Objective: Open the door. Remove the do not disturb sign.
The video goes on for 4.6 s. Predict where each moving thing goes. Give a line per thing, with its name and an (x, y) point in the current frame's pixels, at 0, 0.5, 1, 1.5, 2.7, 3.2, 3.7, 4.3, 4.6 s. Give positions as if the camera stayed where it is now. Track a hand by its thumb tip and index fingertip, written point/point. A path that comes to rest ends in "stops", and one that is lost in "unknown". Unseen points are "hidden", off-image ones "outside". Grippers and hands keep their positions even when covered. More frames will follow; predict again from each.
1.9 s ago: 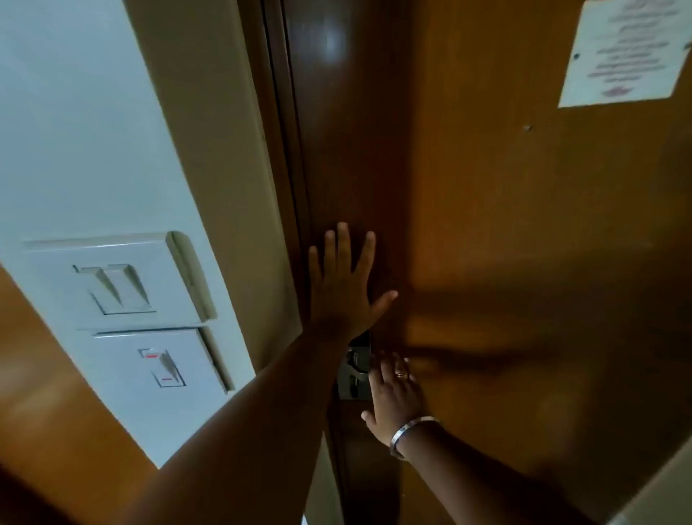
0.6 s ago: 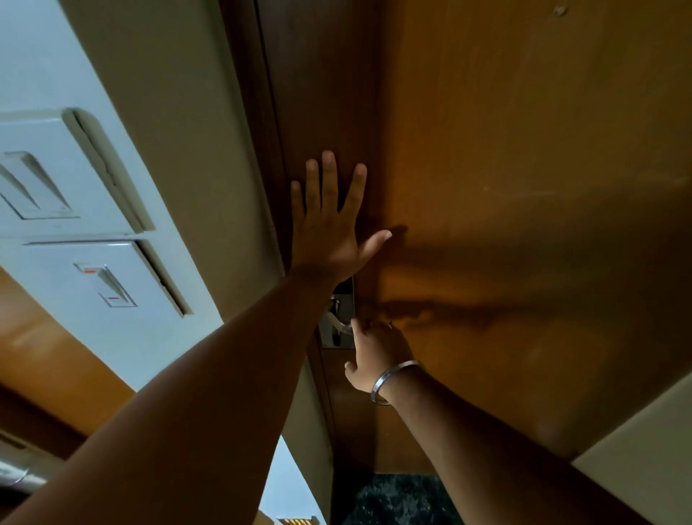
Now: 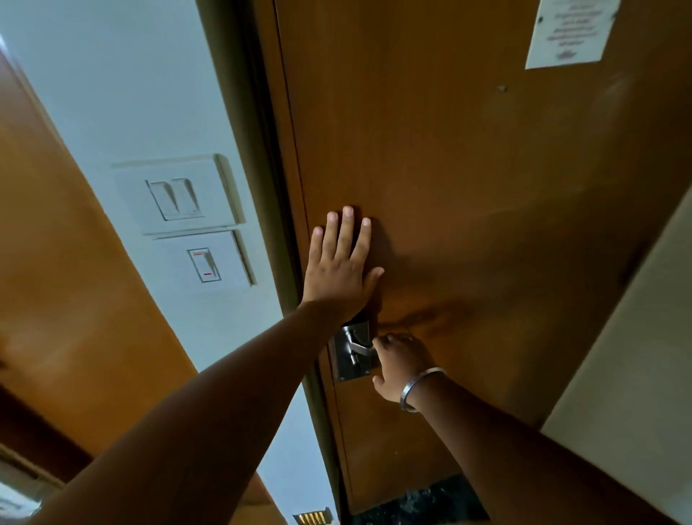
brown wooden door: (460, 217) (489, 244) (566, 274) outside outside outside outside outside outside
white do not disturb sign: hidden (333, 418) (333, 418) (333, 418) (333, 418) outside outside outside outside
left hand: (380, 265)/(361, 220) (384, 359)/(394, 302) (406, 508)/(432, 445) outside/(492, 453) outside outside outside outside outside
right hand: (373, 373)/(374, 344) (424, 450)/(430, 406) outside unknown

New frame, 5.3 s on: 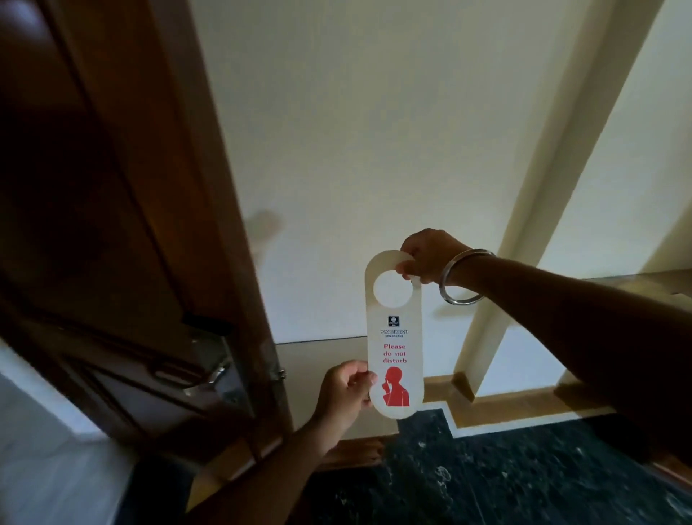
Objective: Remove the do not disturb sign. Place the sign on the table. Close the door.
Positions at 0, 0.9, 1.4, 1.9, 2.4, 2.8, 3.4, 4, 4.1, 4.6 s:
brown wooden door: (114, 238) (114, 238) (114, 238) (114, 238) outside outside outside outside outside outside
white do not disturb sign: (394, 334) (375, 337) (365, 371) (367, 334) (367, 334) (367, 334) (367, 334) hidden hidden hidden
left hand: (376, 374)/(376, 372) (367, 361)/(366, 361) (356, 402)/(354, 399) (335, 375)/(333, 370) (257, 293)/(240, 269) (245, 256)/(192, 225) (168, 323)/(87, 275) outside outside unknown
right hand: (402, 268)/(406, 274) (376, 339)/(379, 336) (374, 377)/(376, 377) (372, 358)/(368, 348) (292, 301)/(284, 284) (220, 277)/(205, 279) (155, 340)/(131, 337) outside outside outside

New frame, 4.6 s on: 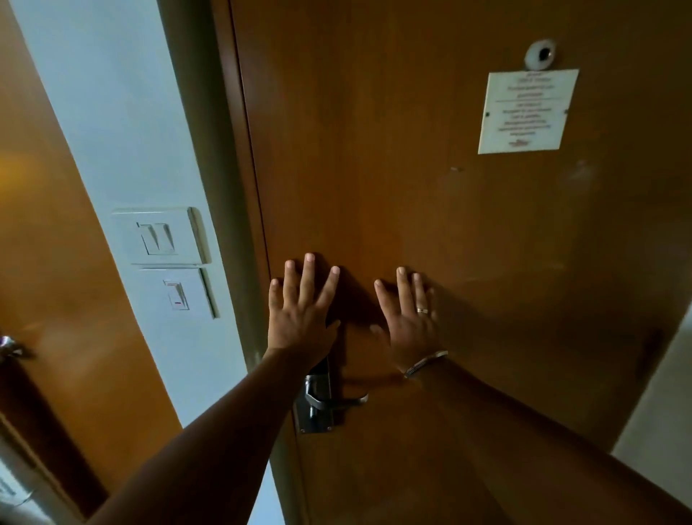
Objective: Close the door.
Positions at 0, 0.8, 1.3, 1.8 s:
brown wooden door: (454, 244) (439, 229) (432, 227) (442, 216)
left hand: (342, 324)/(330, 267) (341, 289)/(329, 242) (344, 285)/(331, 240) (345, 277)/(329, 236)
right hand: (369, 326)/(381, 282) (371, 313)/(374, 253) (362, 296)/(376, 249) (373, 278)/(376, 231)

